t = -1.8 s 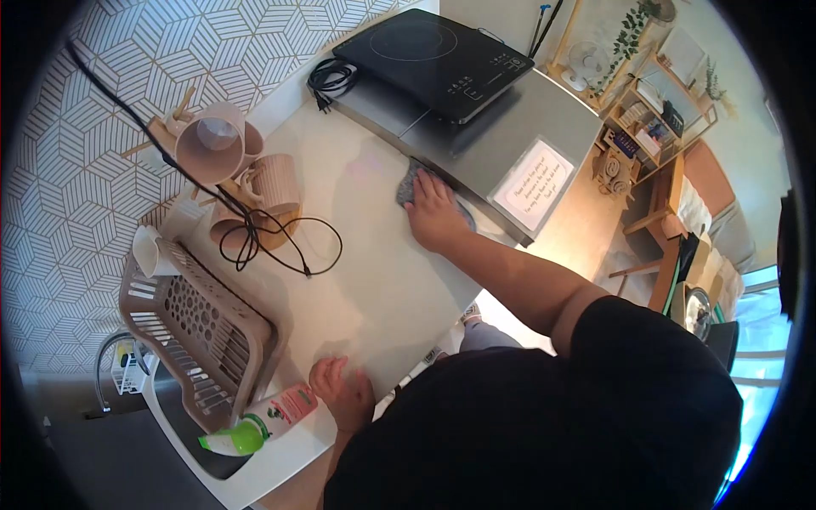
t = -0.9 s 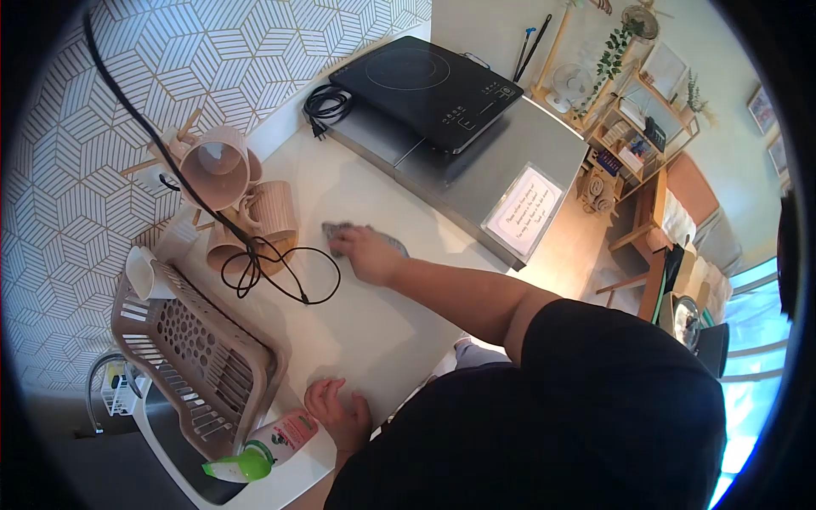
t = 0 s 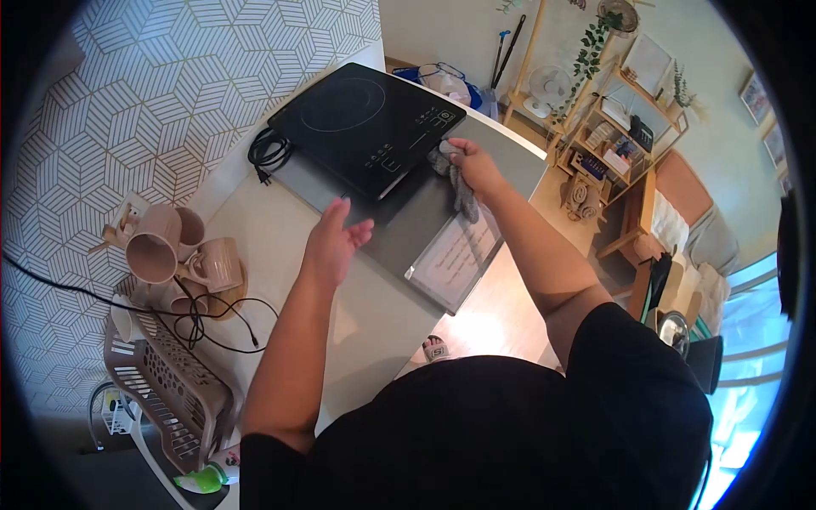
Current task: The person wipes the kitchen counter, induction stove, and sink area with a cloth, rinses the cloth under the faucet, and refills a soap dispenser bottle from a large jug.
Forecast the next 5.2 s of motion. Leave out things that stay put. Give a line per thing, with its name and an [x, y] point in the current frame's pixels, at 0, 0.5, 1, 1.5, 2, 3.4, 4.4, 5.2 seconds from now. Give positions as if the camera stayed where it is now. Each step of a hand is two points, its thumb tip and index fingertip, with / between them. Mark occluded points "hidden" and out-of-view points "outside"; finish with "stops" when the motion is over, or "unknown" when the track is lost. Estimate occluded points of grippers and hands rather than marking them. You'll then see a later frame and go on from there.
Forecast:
gray cleaning cloth: [455, 176] [437, 162] [382, 162] [418, 145] [365, 158] [325, 216] [312, 175] [346, 272]
black induction cooktop: [366, 125] [366, 122] [367, 109] [363, 103] [363, 109] [364, 123] stops
left hand: [342, 202]/[345, 201] [360, 155]/[369, 161] [346, 135]/[351, 141] [338, 127]/[345, 134] [341, 129]/[347, 136] [310, 393]/[295, 374] [310, 422]/[300, 413] [315, 424]/[303, 414]
right hand: [452, 156]/[446, 141] [438, 159]/[429, 143] [388, 174]/[378, 153] [419, 139]/[405, 123] [380, 170]/[366, 159] [347, 239]/[311, 222] [309, 205]/[305, 178] [369, 281]/[341, 266]

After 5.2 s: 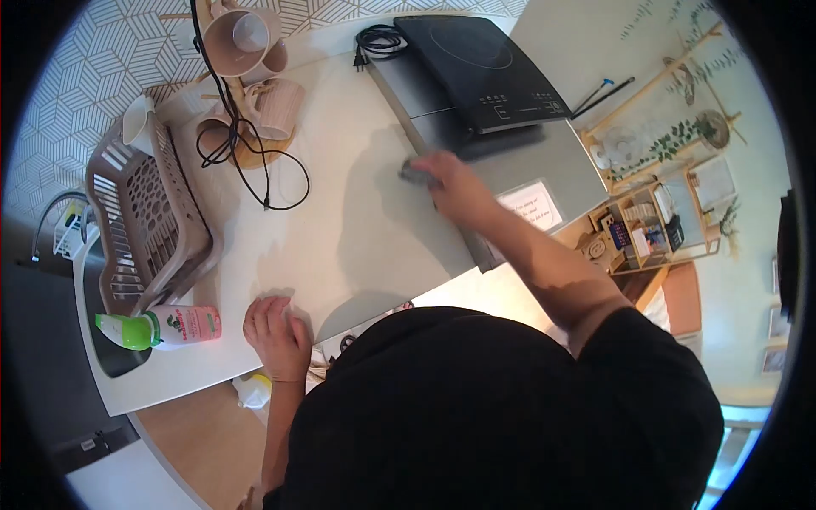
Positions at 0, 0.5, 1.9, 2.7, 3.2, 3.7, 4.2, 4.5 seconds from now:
gray cleaning cloth: [418, 173] [410, 233] [413, 208] [362, 76] [348, 54] [333, 55] [302, 60] [348, 29]
left hand: [292, 319]/[286, 301] [299, 335]/[284, 311] [297, 339]/[288, 320] [301, 333]/[289, 323] [301, 333]/[288, 315] stops
right hand: [437, 193]/[416, 166] [381, 261]/[396, 228] [395, 246]/[395, 225] [335, 90]/[354, 77] [325, 69]/[339, 61] [313, 67]/[321, 61] [291, 82]/[291, 70] [326, 49]/[346, 25]

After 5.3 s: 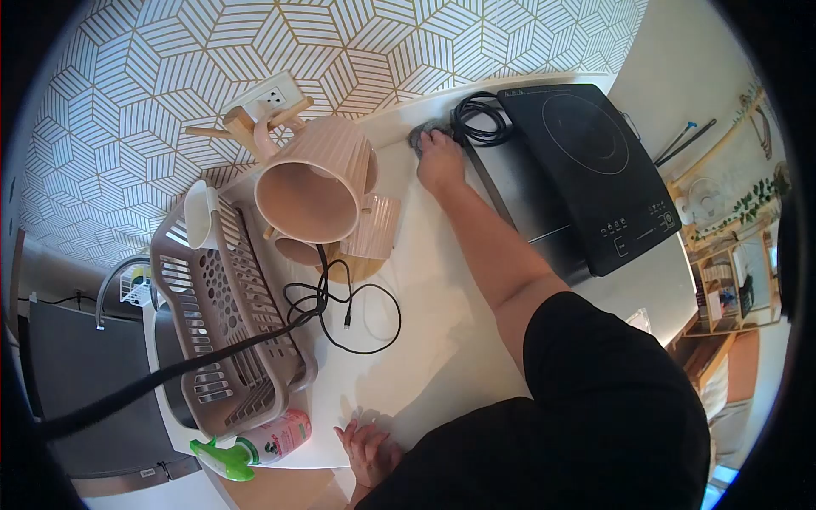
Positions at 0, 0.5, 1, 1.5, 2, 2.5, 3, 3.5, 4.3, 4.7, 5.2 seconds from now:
gray cleaning cloth: [425, 135] [387, 170] [401, 250] [379, 383] [320, 456] [241, 455] [195, 427] [172, 379] [182, 349] [163, 347] [189, 344]
left hand: [392, 445]/[385, 435] [390, 445]/[383, 434] [396, 454]/[394, 446] outside [300, 508]/[299, 507] [260, 500]/[256, 498] [186, 443]/[178, 431] [156, 359]/[166, 354] [171, 326]/[173, 320] [137, 335]/[136, 325] [180, 335]/[192, 330]
right hand: [426, 151]/[424, 133] [383, 211]/[370, 194] [395, 276]/[398, 264] [384, 406]/[375, 390] [341, 472]/[328, 467] [263, 467]/[252, 466] [199, 433]/[194, 430] [151, 298]/[152, 289] [160, 338]/[164, 327] [169, 343]/[177, 329] [175, 335]/[182, 326]

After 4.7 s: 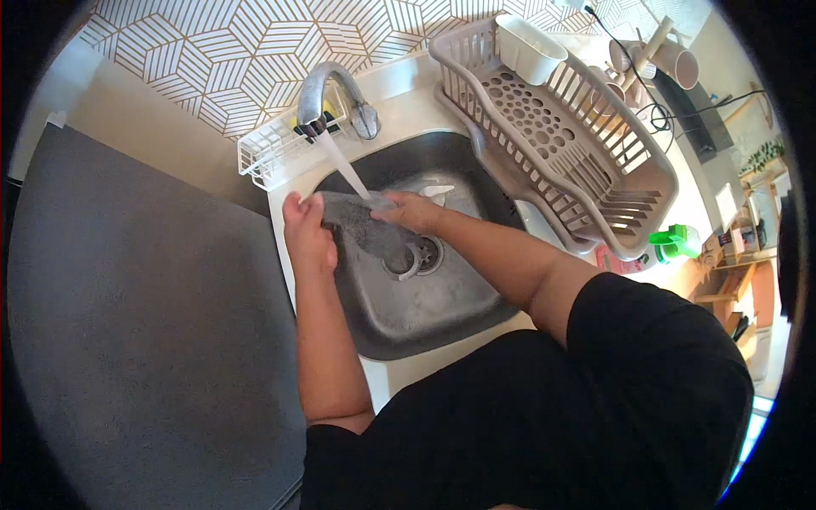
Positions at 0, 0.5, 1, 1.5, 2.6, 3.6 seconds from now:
gray cleaning cloth: [362, 223] [388, 225] [382, 231] [368, 240] [395, 216] [427, 277]
left hand: [319, 198]/[306, 189] [379, 208]/[394, 204] [353, 197]/[358, 196] [367, 212]/[384, 206] [379, 195]/[382, 194] [419, 262]/[441, 270]
right hand: [371, 216]/[373, 201] [360, 214]/[370, 203] [366, 208]/[366, 205] [349, 246]/[352, 233] [384, 168]/[362, 141] [439, 298]/[431, 277]

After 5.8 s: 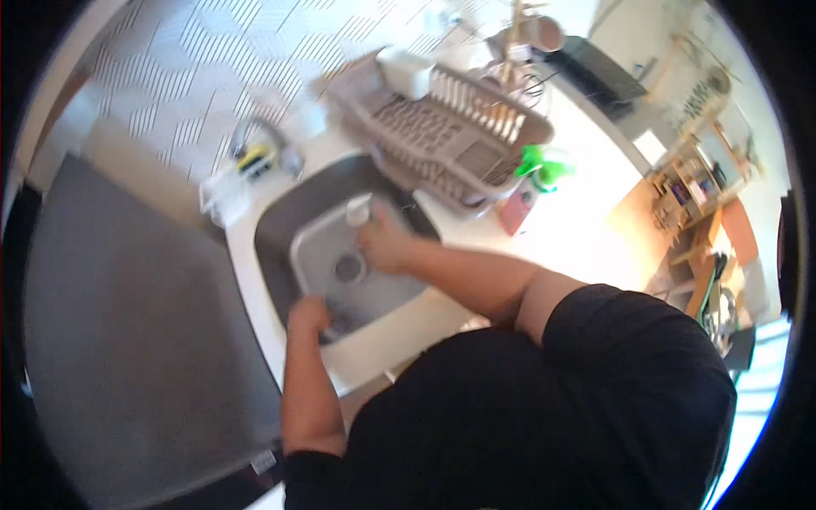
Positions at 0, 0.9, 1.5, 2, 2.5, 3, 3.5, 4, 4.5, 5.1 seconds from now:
gray cleaning cloth: [334, 319] [639, 219] [664, 152] [620, 159] [613, 158] [564, 109] [522, 78] [510, 73] [496, 73] [496, 88]
wooden mug tree with pink mugs: [520, 54] [520, 54] [520, 54] [520, 54] [520, 54] [520, 54] [515, 51] [499, 61] [500, 59] [491, 27]
left hand: [332, 311]/[323, 307] [643, 254]/[621, 212] [674, 224]/[657, 198] [650, 181]/[636, 142] [539, 18]/[532, 6] outside [513, 3]/outside [510, 24]/[493, 21] [504, 10]/[491, 10] outside
right hand: [361, 263]/[356, 258] [661, 218]/[661, 210] [668, 139]/[668, 139] [614, 150]/[610, 131] [608, 160]/[606, 144] [556, 102]/[561, 92] [514, 71]/[521, 62] [504, 64]/[510, 58] [494, 74]/[486, 67] [480, 90]/[464, 83]

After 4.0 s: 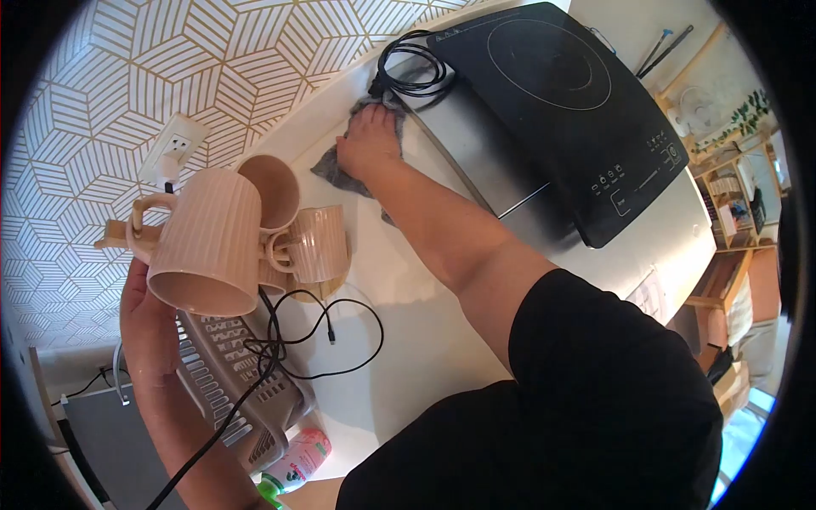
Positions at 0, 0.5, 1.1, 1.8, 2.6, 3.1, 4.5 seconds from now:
gray cleaning cloth: [358, 150] [325, 167] [314, 216] [304, 275] [308, 278] [323, 315] [511, 334]
wooden mug tree with pink mugs: [247, 242] [244, 243] [206, 180] [321, 122] [354, 129] stops
pink spray bottle with green trigger: [293, 467] [293, 467] [293, 467] [293, 467] [293, 467] [293, 467] [440, 288]
left hand: [164, 262]/[162, 234] [139, 239]/[146, 215] [77, 187]/[93, 163] [211, 41]/[233, 50] [204, 315]/[183, 265] outside/[259, 501] [463, 353]/[401, 316]
right hand: [340, 139]/[364, 109] [312, 183]/[307, 160] [286, 234]/[269, 219] [299, 300]/[282, 286] [301, 285]/[287, 281] [316, 338]/[294, 300] [487, 365]/[493, 329]

